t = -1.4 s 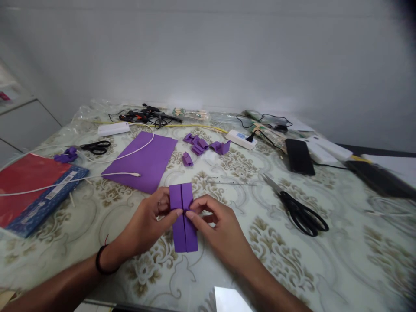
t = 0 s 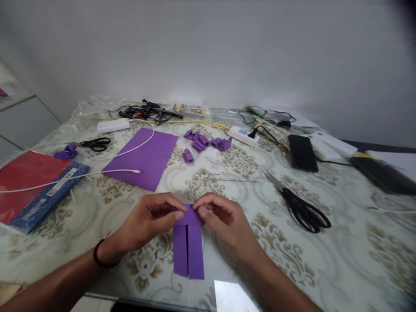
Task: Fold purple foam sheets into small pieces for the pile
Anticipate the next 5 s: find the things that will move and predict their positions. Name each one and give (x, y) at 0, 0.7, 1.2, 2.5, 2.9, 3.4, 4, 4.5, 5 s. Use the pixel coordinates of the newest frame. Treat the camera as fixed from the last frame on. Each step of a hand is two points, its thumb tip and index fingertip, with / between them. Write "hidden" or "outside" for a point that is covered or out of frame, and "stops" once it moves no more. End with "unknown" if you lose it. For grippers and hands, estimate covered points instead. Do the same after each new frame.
folded purple foam strip: (188, 240) (184, 229) (180, 219) (185, 201) (175, 209) (176, 211) (186, 204) (182, 216) (182, 220)
left hand: (183, 213)/(187, 213) (186, 211)/(184, 208) (179, 199)/(177, 198) (184, 215)/(186, 201) (183, 211)/(180, 196) (190, 226)/(186, 205) (186, 211)/(185, 204) (185, 209)/(171, 219) (184, 208)/(188, 210)
right hand: (197, 207)/(193, 211) (188, 209)/(197, 217) (194, 210)/(184, 193) (188, 211)/(194, 207) (189, 209)/(191, 214) (194, 208)/(191, 210) (203, 204)/(195, 202) (193, 205)/(192, 200) (192, 207)/(191, 209)

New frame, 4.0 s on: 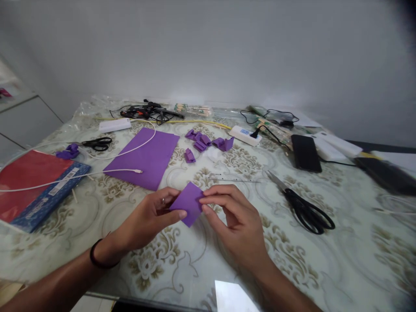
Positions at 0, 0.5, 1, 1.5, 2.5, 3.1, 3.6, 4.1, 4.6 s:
folded purple foam strip: (188, 204) (184, 217) (184, 220) (188, 219) (188, 230) (191, 222) (189, 212) stops
left hand: (188, 211)/(187, 204) (187, 209)/(173, 219) (186, 208)/(190, 210) (180, 206)/(189, 198) (185, 215)/(192, 215) (182, 211)/(191, 209) (181, 209)/(190, 210) (183, 208)/(182, 182) (185, 206)/(177, 205)
right hand: (205, 204)/(198, 202) (195, 205)/(194, 200) (194, 207)/(193, 209) (197, 206)/(192, 199) (197, 212)/(191, 214) (198, 213)/(196, 210) (198, 211)/(196, 211) (195, 205)/(190, 203) (194, 206)/(197, 203)

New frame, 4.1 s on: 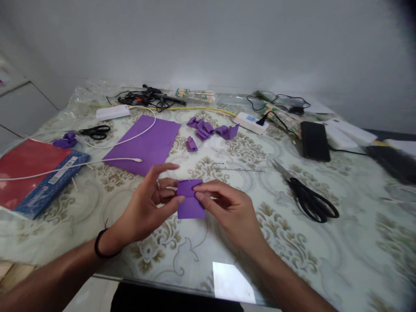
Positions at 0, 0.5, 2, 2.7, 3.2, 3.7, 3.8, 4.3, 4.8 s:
folded purple foam strip: (190, 199) (190, 200) (190, 197) (186, 205) (186, 209) (188, 215) (189, 216) (187, 218) (183, 196)
left hand: (183, 197)/(183, 170) (185, 195)/(178, 193) (186, 196)/(183, 206) (188, 201)/(186, 208) (186, 208)/(183, 215) (187, 212)/(178, 220) (188, 213)/(177, 221) (190, 220)/(174, 228) (188, 197)/(184, 207)
right hand: (196, 194)/(191, 191) (195, 195)/(199, 192) (196, 194)/(199, 182) (186, 201)/(186, 197) (183, 205)/(189, 205) (186, 203)/(192, 210) (187, 204)/(194, 211) (182, 204)/(188, 211) (184, 203)/(191, 210)

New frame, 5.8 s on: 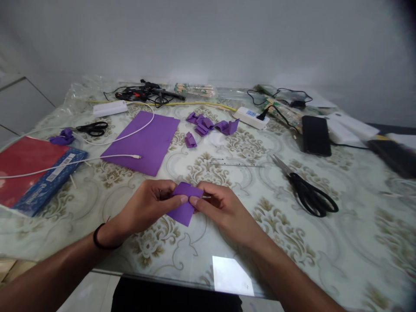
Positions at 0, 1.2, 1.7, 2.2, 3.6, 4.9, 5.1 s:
left hand: (187, 197)/(181, 206) (185, 193)/(164, 209) (185, 194)/(171, 209) (182, 190)/(172, 208) (181, 192)/(164, 208) (185, 189)/(172, 204) (183, 189)/(173, 203)
right hand: (185, 201)/(195, 209) (187, 198)/(189, 202) (188, 199)/(192, 204) (186, 195)/(191, 203) (186, 195)/(196, 202) (189, 197)/(189, 188) (191, 196)/(196, 207)

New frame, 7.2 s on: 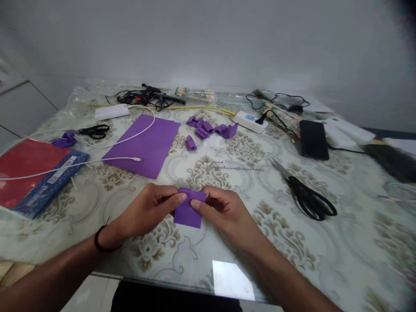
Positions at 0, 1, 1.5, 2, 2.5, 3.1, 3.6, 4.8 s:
folded purple foam strip: (190, 207) (188, 210) (188, 213) (194, 207) (182, 210) (183, 216) (181, 210) (186, 208)
left hand: (185, 195)/(168, 213) (188, 204)/(184, 210) (185, 212)/(186, 213) (183, 196)/(180, 197) (186, 198)/(188, 206) (188, 205)/(190, 212) (183, 199)/(180, 208) unknown
right hand: (188, 202)/(206, 214) (195, 205)/(198, 210) (186, 211)/(189, 215) (196, 203)/(201, 205) (186, 206)/(194, 211) (190, 203)/(190, 207) (209, 191)/(211, 194) (189, 203)/(198, 212)

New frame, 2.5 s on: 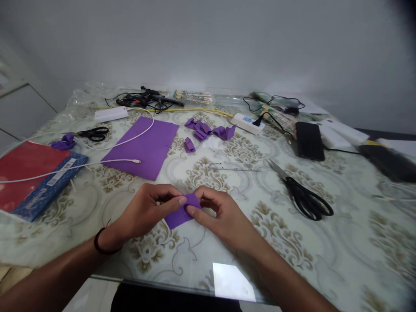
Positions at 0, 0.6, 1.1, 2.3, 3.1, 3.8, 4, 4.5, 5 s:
folded purple foam strip: (181, 211) (182, 217) (181, 211) (185, 209) (180, 198) (187, 193) (191, 187) (187, 190) (187, 196)
right hand: (185, 207)/(193, 212) (189, 204)/(189, 208) (207, 192)/(210, 195) (188, 204)/(197, 213) (188, 217)/(184, 198) (190, 205)/(189, 204) (193, 201)/(193, 200) (192, 200)/(191, 206) (192, 200)/(198, 201)

